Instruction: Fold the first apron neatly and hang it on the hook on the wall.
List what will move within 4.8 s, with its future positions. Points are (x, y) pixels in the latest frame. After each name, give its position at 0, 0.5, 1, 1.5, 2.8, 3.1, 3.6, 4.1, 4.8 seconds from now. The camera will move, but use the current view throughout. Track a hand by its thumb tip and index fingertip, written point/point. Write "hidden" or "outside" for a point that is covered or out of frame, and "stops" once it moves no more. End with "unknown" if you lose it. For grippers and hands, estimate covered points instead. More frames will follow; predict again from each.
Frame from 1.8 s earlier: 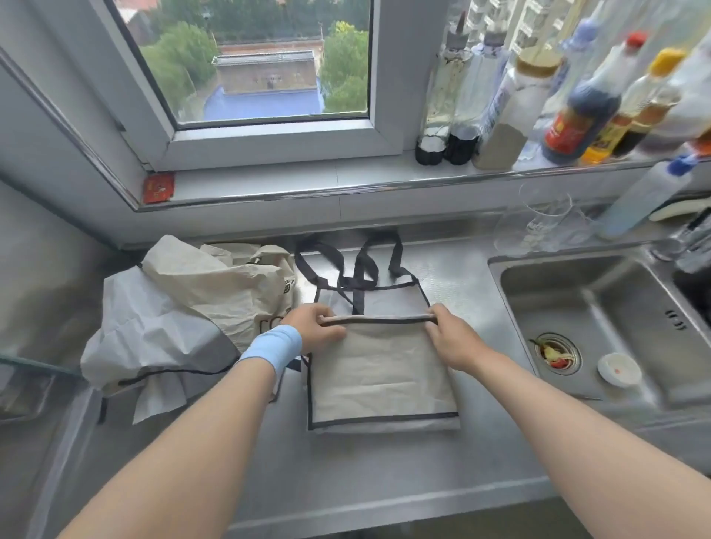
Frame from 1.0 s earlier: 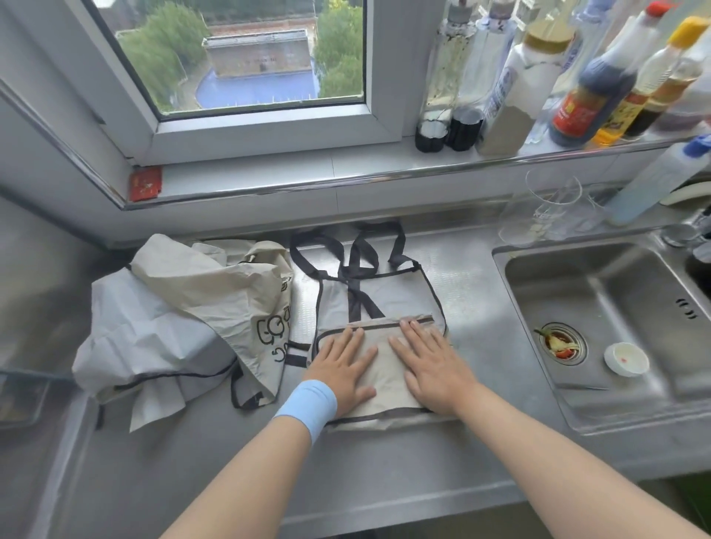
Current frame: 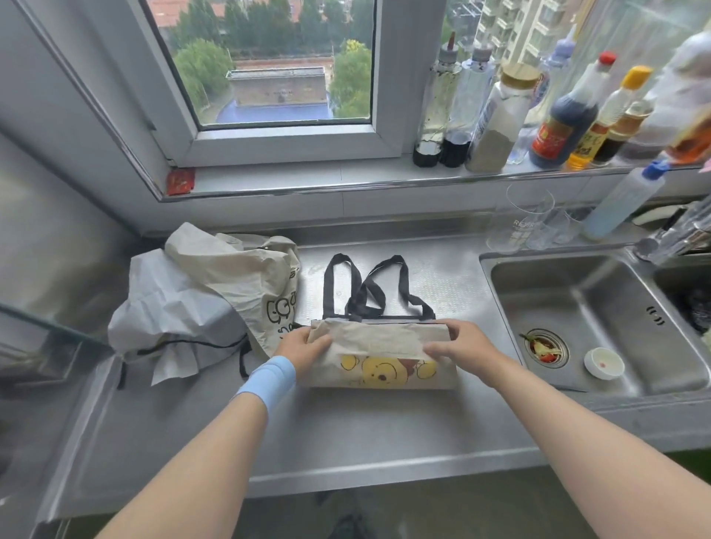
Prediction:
beige apron with yellow bear print and black straps: (380, 353) (379, 340) (376, 343) (371, 345) (372, 323) (378, 326) (372, 325) (372, 323) (366, 315)
left hand: (330, 339)/(325, 348) (371, 331)/(373, 309) (374, 353)/(368, 315) (346, 347)/(350, 317) (338, 320)/(349, 302) (363, 340)/(373, 323) (347, 328)/(342, 321) (352, 348)/(350, 320) (337, 314)/(342, 303)
right hand: (425, 351)/(422, 335) (421, 322)/(424, 317) (382, 344)/(388, 312) (391, 342)/(400, 310) (398, 320)/(408, 304) (394, 321)/(387, 316) (402, 328)/(394, 306) (389, 333)/(398, 321) (390, 306)/(395, 298)

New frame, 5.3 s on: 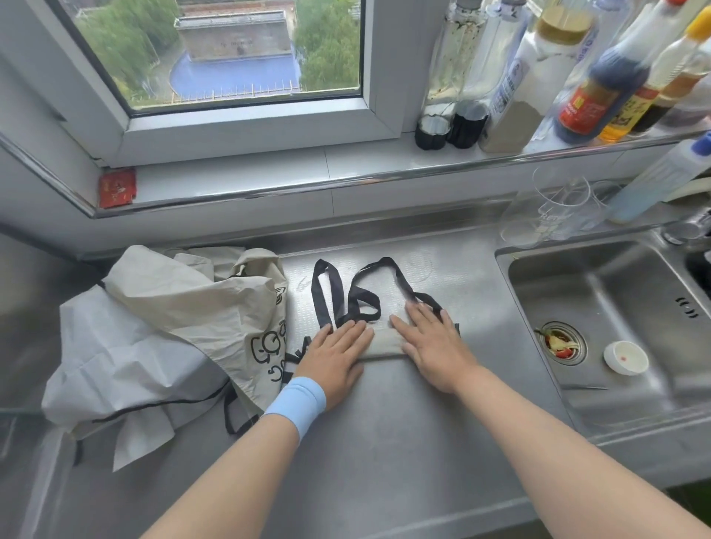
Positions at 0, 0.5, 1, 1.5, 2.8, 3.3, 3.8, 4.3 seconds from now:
beige apron with yellow bear print and black straps: (382, 341) (381, 342) (390, 338) (326, 311) (17, 208) (47, 198) outside outside
left hand: (359, 367)/(365, 334) (355, 362)/(366, 330) (371, 353)/(369, 352) (315, 353)/(315, 337) (24, 267)/(25, 175) (92, 248)/(112, 198) (61, 274)/(57, 251) outside
right hand: (400, 342)/(392, 313) (411, 350)/(401, 329) (418, 326)/(410, 326) (348, 298)/(356, 292) (36, 174)/(1, 179) (107, 206)/(58, 215) outside outside

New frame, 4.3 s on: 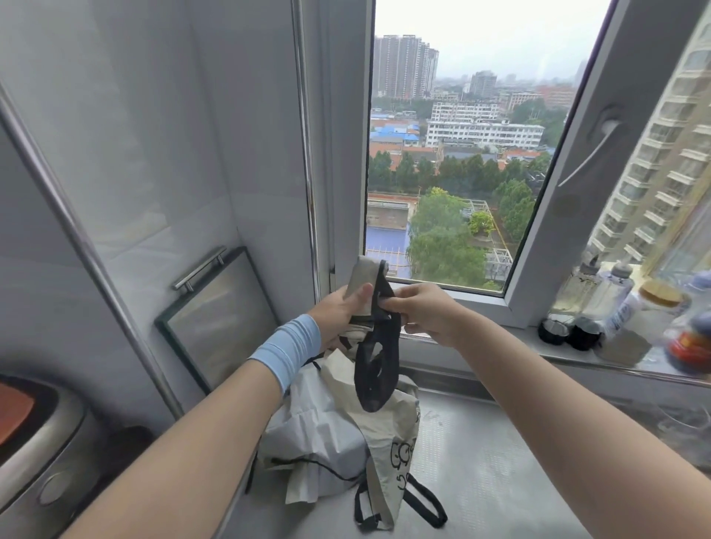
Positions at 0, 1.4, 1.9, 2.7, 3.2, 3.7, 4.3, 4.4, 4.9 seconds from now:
beige apron with yellow bear print and black straps: (372, 302) (412, 333) (412, 366) (459, 507) (450, 492) (450, 492) (445, 500) stops
left hand: (376, 283)/(377, 295) (416, 343)/(422, 341) (419, 374)/(392, 360) (447, 487)/(453, 481) (439, 498)/(439, 498) (456, 504)/(458, 507) (431, 517)/(437, 495) (426, 511)/(434, 492) (425, 504)/(432, 486)
right hand: (379, 304)/(380, 307) (426, 348)/(436, 347) (405, 341)/(409, 348) (462, 495)/(458, 488) (448, 505)/(456, 470) (446, 496)/(459, 465) (469, 513)/(464, 514) (468, 493)/(464, 491) (448, 522)/(456, 530)

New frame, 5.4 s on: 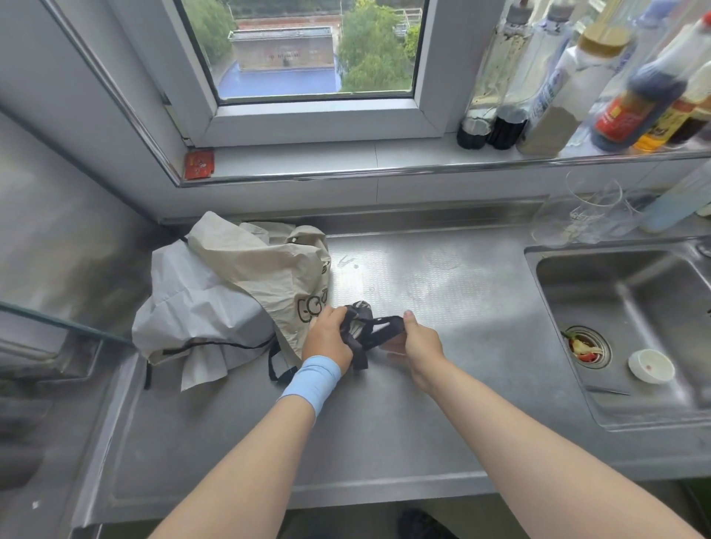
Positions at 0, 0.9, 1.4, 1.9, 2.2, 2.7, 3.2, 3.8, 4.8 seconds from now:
beige apron with yellow bear print and black straps: (359, 331) (360, 335) (354, 334) (352, 341) (362, 343) (363, 344) (363, 344) (359, 349) (363, 360)
left hand: (336, 339)/(351, 318) (352, 354)/(351, 321) (353, 354)/(343, 315) (348, 356)/(342, 314) (343, 348)/(348, 312) (341, 353)/(353, 317) (347, 346)/(351, 338) (353, 349)/(355, 343) (355, 343)/(352, 342)
right hand: (406, 313)/(387, 329) (394, 324)/(397, 323) (365, 320)/(368, 333) (360, 332)/(360, 340) (375, 348)/(374, 375) (373, 372)/(372, 373) (380, 386)/(382, 386) (360, 336)/(364, 339) (368, 328)/(368, 341)

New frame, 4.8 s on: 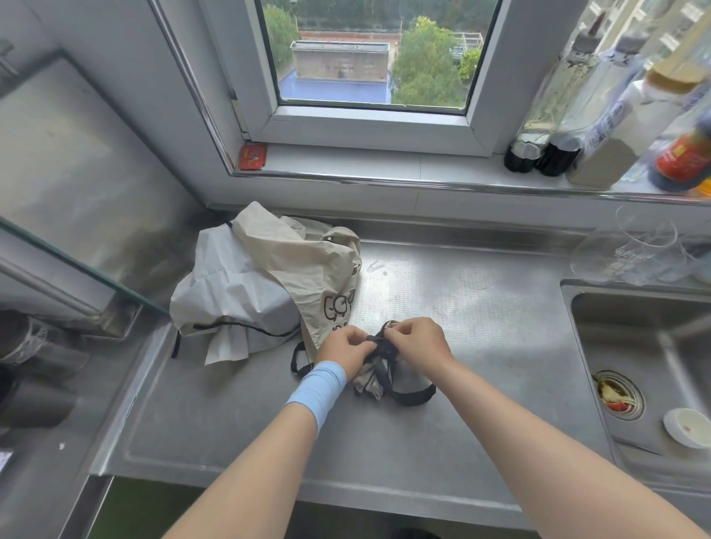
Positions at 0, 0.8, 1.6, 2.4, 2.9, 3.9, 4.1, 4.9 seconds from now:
beige apron with yellow bear print and black straps: (380, 365) (382, 361) (340, 295) (192, 193) (84, 53) hidden hidden outside
left hand: (375, 347)/(371, 346) (378, 356)/(372, 357) (343, 277)/(353, 281) (170, 172)/(196, 173) (35, 23)/(39, 18) unknown
right hand: (390, 334)/(387, 347) (383, 331)/(381, 334) (380, 248)/(379, 251) (217, 150)/(216, 153) outside unknown

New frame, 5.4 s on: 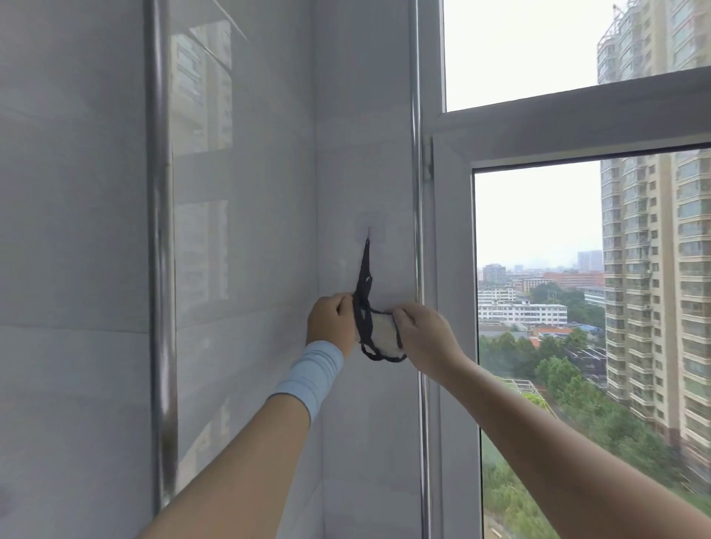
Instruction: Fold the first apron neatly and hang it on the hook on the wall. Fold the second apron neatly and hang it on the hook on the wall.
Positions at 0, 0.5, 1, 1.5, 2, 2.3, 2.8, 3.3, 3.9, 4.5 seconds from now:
left hand: (343, 300)/(349, 318) (361, 306)/(345, 296) (347, 303)/(340, 288) (341, 308)/(343, 324) (341, 310)/(349, 302) (343, 313)/(364, 306) (335, 313)/(345, 308) outside outside outside
right hand: (400, 310)/(385, 315) (373, 293)/(377, 298) (357, 291)/(371, 294) (385, 291)/(377, 298) (383, 309)/(378, 297) (378, 318)/(368, 322) (413, 301)/(400, 301) outside outside outside

